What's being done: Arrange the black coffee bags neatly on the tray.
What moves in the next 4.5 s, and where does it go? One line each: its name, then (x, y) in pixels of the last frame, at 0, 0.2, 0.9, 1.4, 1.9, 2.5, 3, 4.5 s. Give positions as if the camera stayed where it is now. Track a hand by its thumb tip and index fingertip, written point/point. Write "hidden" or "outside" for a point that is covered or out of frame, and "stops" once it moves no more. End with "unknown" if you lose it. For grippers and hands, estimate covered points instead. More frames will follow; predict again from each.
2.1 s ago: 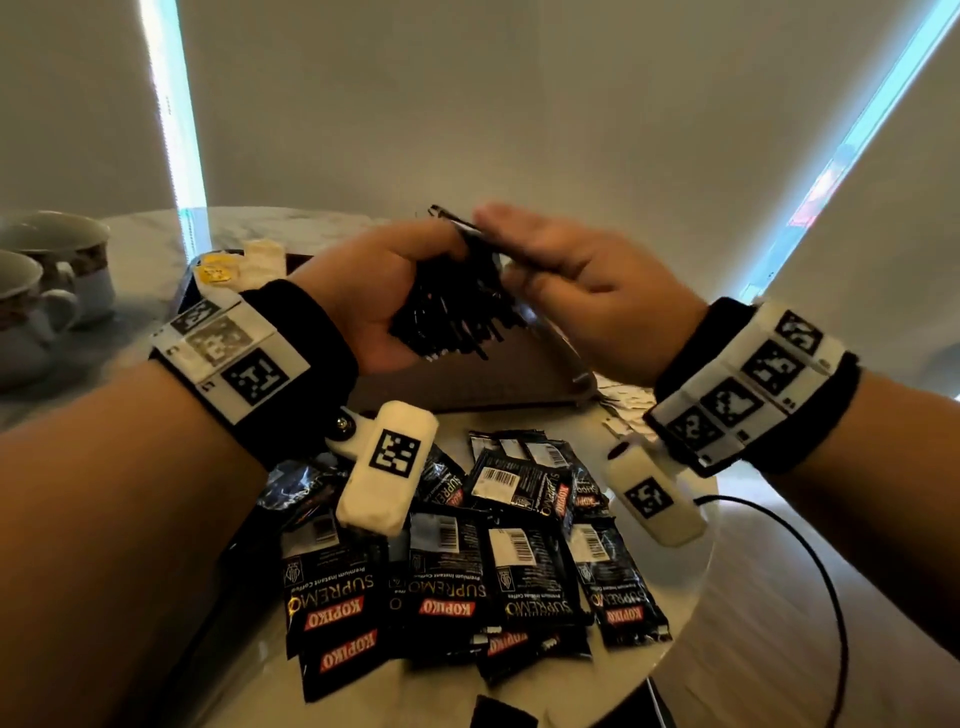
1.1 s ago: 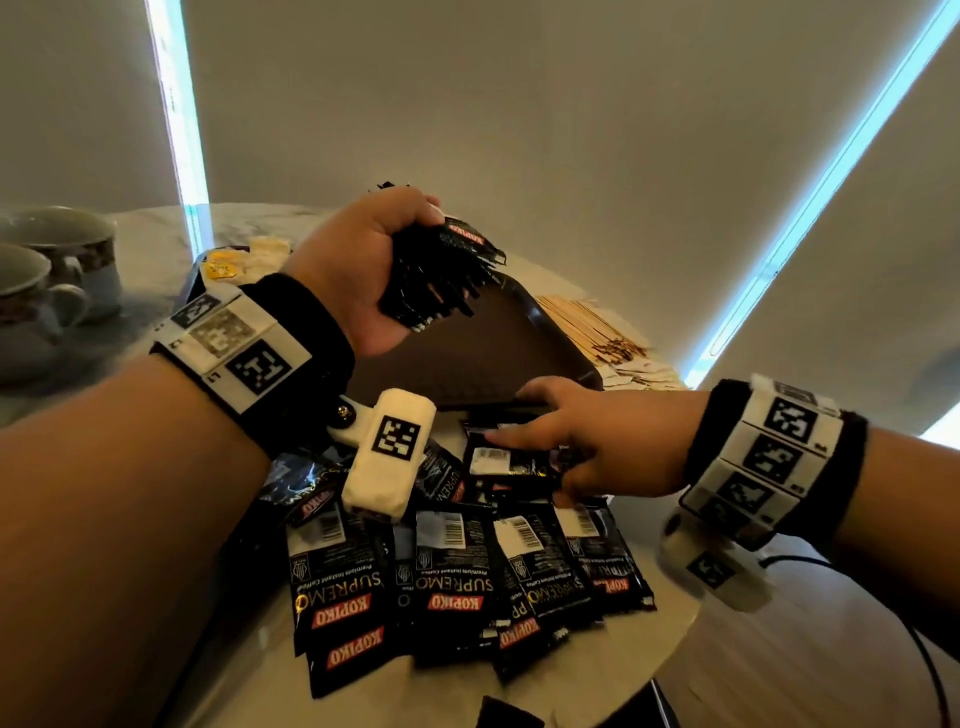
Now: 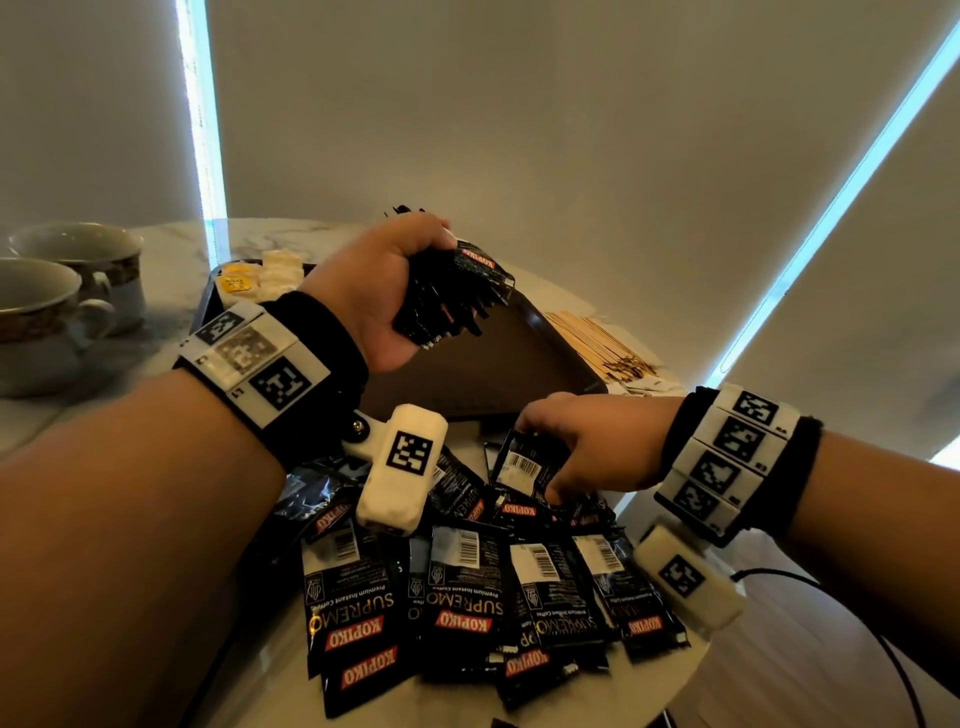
bunch of black coffee bags: (449, 288) (447, 287) (460, 299) (458, 273) (466, 286) (421, 266) (386, 254) (285, 247)
small stack of black coffee bags: (526, 477) (530, 467) (534, 285) (482, 222) hidden hidden hidden hidden
black Kopiko coffee bag: (626, 591) (626, 591) (626, 591) (626, 591) (626, 591) (626, 591) (528, 582) hidden
black Kopiko coffee bag: (552, 593) (552, 593) (552, 593) (552, 593) (552, 593) (552, 593) (482, 556) hidden
left hand: (455, 245)/(459, 237) (455, 247)/(456, 238) (510, 251)/(576, 266) (493, 232)/(528, 244) (502, 234)/(539, 257) (438, 228)/(463, 248) (396, 209)/(429, 226) (290, 196)/(327, 213)
right hand: (545, 496)/(511, 428) (545, 483)/(519, 435) (533, 298)/(496, 244) (488, 227)/(468, 140) (443, 372)/(490, 229) (505, 363)/(512, 311) (544, 612)/(436, 588) (355, 209)/(339, 146)

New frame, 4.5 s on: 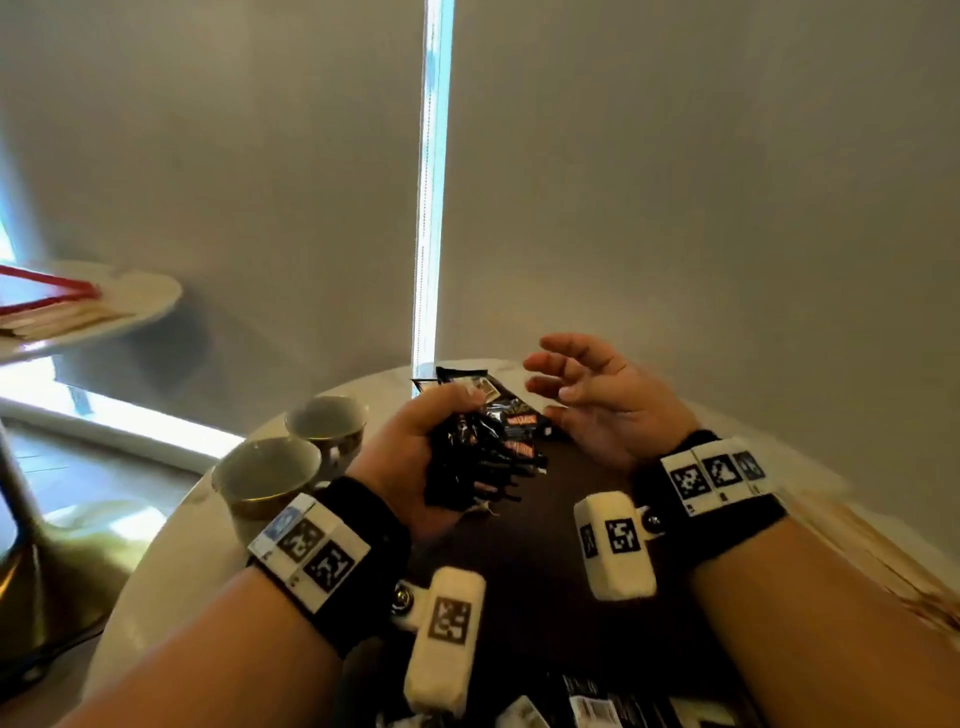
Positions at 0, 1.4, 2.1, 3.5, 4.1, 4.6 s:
bunch of black coffee bags: (480, 446) (482, 474) (428, 417) (461, 451) (466, 457) (457, 441)
black coffee bag with red cup: hidden (534, 399) (521, 452) (509, 457) stops
black coffee bag with red cup: hidden hidden hidden (489, 425) (510, 431) (563, 395)
left hand: (490, 400)/(522, 408) (495, 420)/(533, 435) (417, 364)/(438, 362) (472, 402)/(505, 413) (474, 397)/(511, 424) (466, 407)/(474, 409)
right hand: (550, 403)/(540, 343) (524, 414)/(523, 421) (547, 457)/(543, 447) (514, 433)/(494, 383) (511, 437)/(492, 406) (575, 407)/(569, 409)

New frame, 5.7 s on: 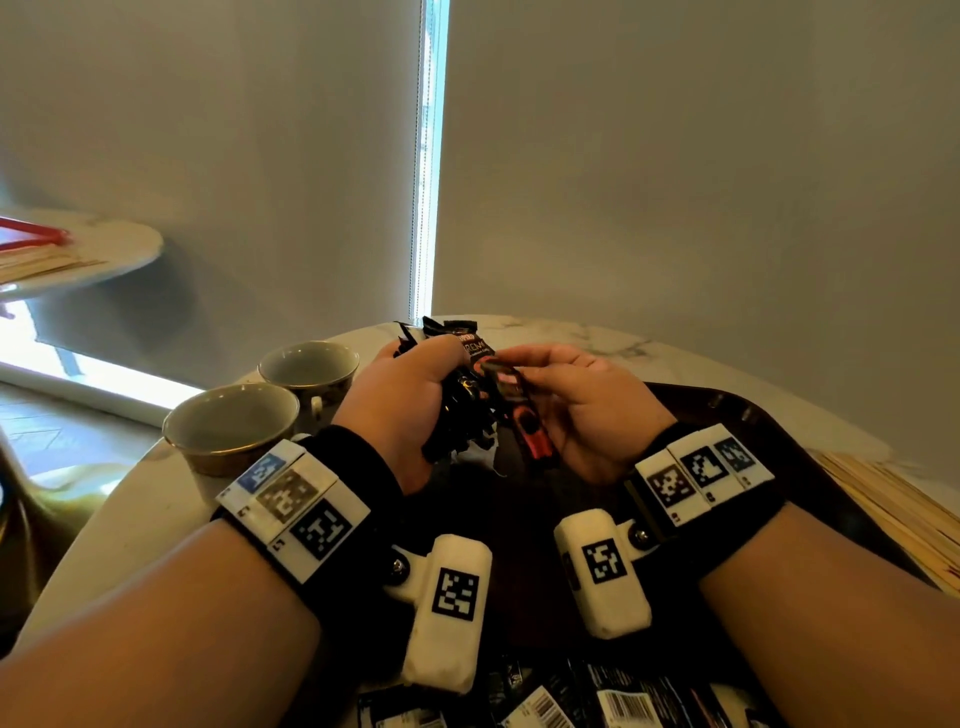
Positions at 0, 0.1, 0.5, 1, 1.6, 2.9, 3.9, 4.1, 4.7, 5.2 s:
bunch of black coffee bags: (458, 395) (456, 397) (445, 384) (447, 380) (448, 384) (449, 383) (448, 385) (449, 386) (448, 387) (472, 411)
black coffee bag with red cup: (523, 419) (545, 463) (579, 531) (579, 531) (498, 459) (584, 414) (568, 415) (565, 416) stops
black coffee bag with red cup: hidden (484, 369) (476, 353) (474, 350) (474, 351) (476, 350) (477, 353) (477, 352) (479, 353) (512, 373)
left hand: (470, 352)/(472, 362) (469, 355)/(465, 358) (465, 338)/(460, 346) (460, 338)/(453, 345) (454, 342)/(451, 347) (456, 339)/(458, 343) (460, 344)/(456, 343) (458, 343)/(460, 348) (461, 345)/(464, 347) (483, 367)/(505, 372)
right hand: (522, 371)/(498, 356) (515, 377)/(490, 358) (558, 376)/(550, 381) (569, 427)/(551, 482) (563, 455)/(528, 423) (605, 409)/(589, 402) (606, 427)/(589, 418) (603, 423)/(589, 418) (592, 411)/(590, 416) (545, 382)/(524, 321)

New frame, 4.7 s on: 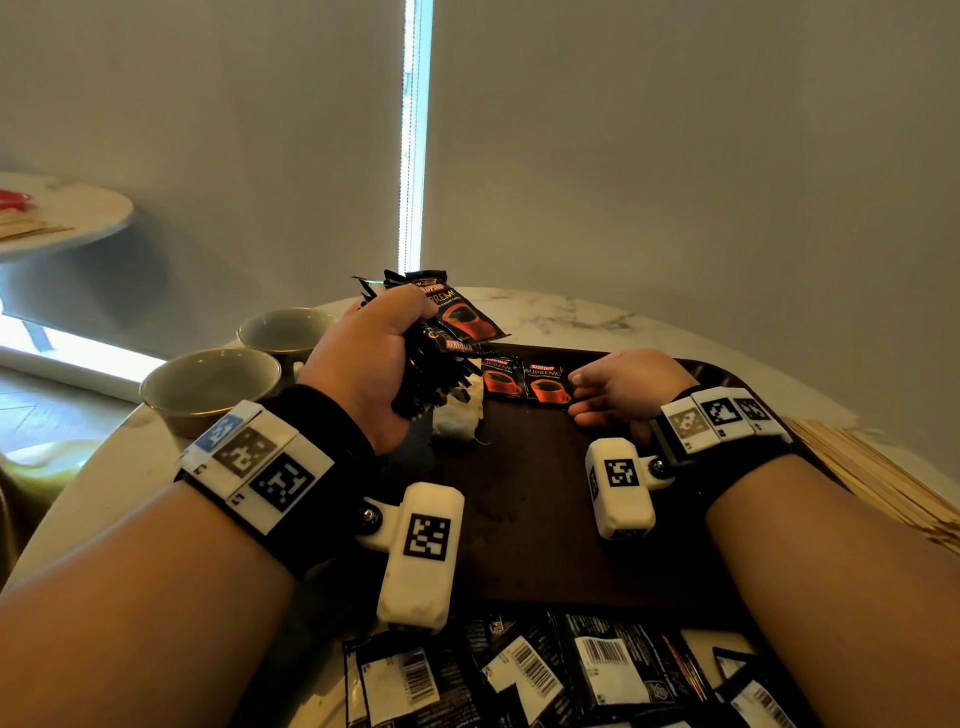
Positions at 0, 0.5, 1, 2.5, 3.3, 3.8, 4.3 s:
bunch of black coffee bags: (432, 353) (456, 377) (458, 380) (438, 348) (437, 352) (448, 366) (451, 372)
black coffee bag with red cup: (462, 315) (495, 336) (495, 337) (503, 383) (501, 383) (502, 391) (502, 391)
black coffee bag with red cup: hidden hidden hidden (453, 316) (455, 320) (469, 331) (480, 339)
left hand: (444, 309)/(448, 313) (467, 332)/(489, 339) (471, 328)/(494, 340) (441, 300)/(452, 308) (443, 303)/(454, 312) (461, 310)/(479, 323) (474, 288)/(511, 323)
right hand: (575, 380)/(573, 385) (529, 348)/(508, 287) (510, 355)/(518, 354) (534, 383)/(534, 389) (553, 367)/(542, 384) (545, 337)/(536, 295) (512, 357)/(484, 322)

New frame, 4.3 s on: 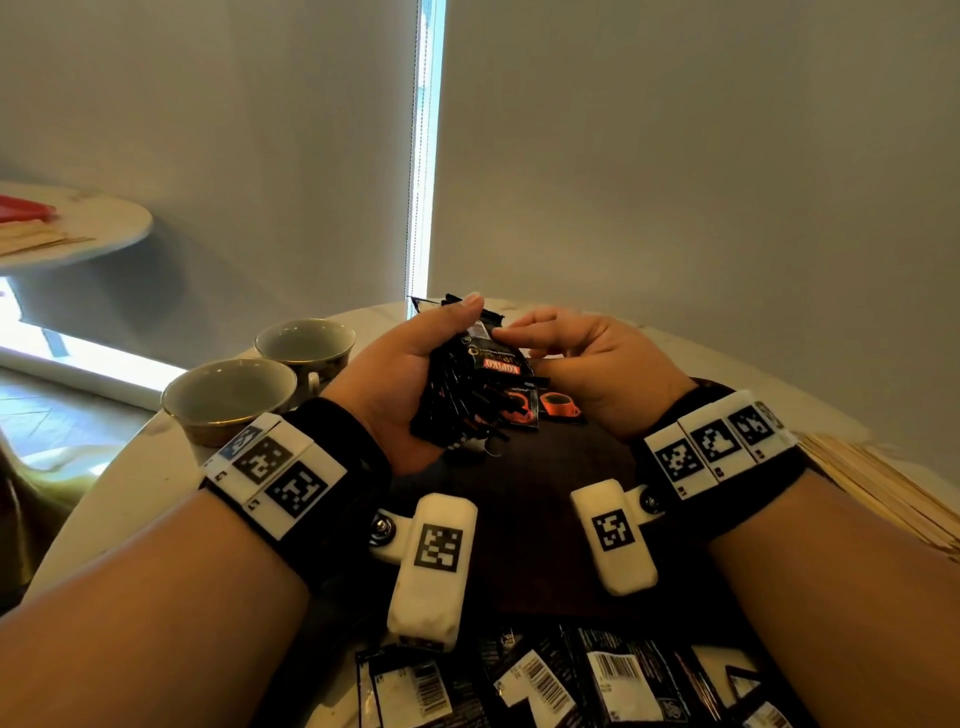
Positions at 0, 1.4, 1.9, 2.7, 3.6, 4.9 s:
bunch of black coffee bags: (463, 383) (453, 365) (453, 367) (452, 366) (451, 366) (441, 356)
black coffee bag with red cup: (492, 351) (569, 400) (559, 404) hidden hidden hidden
black coffee bag with red cup: hidden hidden hidden (523, 368) (536, 377) (537, 395)
black coffee bag with red cup: hidden (469, 327) (470, 329) (468, 329) (470, 327) (442, 314)
left hand: (487, 302)/(522, 336) (456, 313)/(475, 326) (457, 314)/(478, 326) (454, 312)/(478, 328) (455, 312)/(481, 327) (442, 284)/(457, 298)
right hand: (523, 369)/(496, 335) (592, 395)/(592, 405) (580, 403)/(583, 395) (552, 367)/(549, 379) (544, 381)/(541, 396) (554, 386)/(561, 380)

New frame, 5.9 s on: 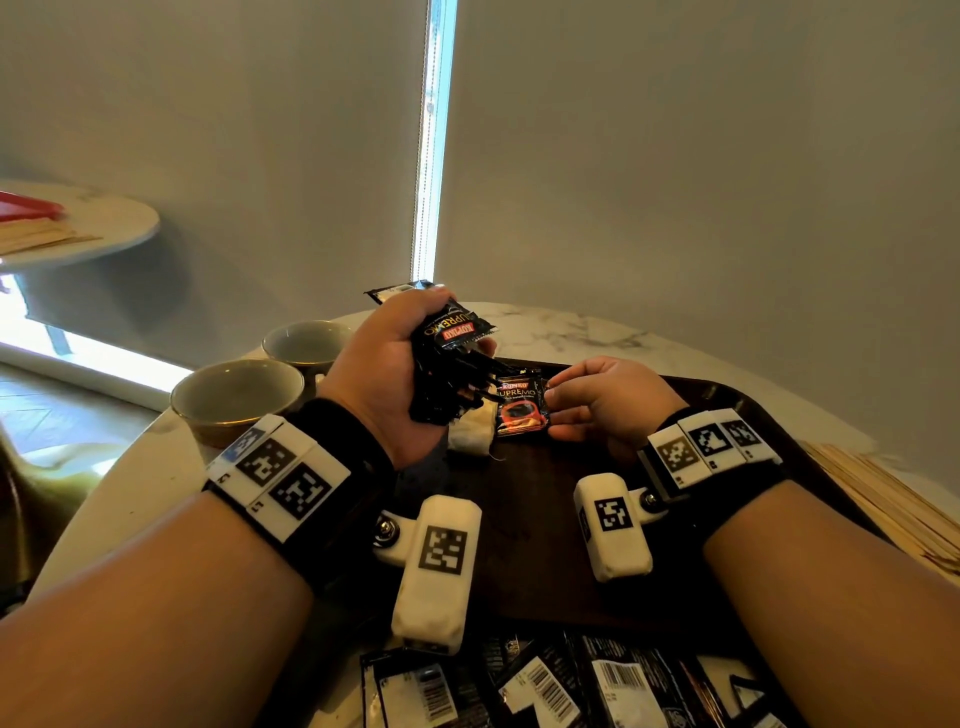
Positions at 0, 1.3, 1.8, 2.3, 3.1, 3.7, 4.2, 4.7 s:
bunch of black coffee bags: (449, 363) (473, 400) (463, 391) (458, 380) (460, 389) stops
black coffee bag with red cup: (451, 320) (498, 334) (582, 334) (578, 412) (570, 414) stops
left hand: (450, 289)/(468, 302) (476, 282)/(541, 356) (478, 338)/(489, 345) (465, 335)/(472, 336) (473, 343)/(480, 339) stops
right hand: (546, 399)/(549, 386) (525, 345)/(512, 327) (606, 330)/(614, 325) (600, 397)/(593, 386) (594, 403)/(591, 391) (601, 368)/(597, 390) (573, 361)/(580, 425) (569, 350)/(572, 408)

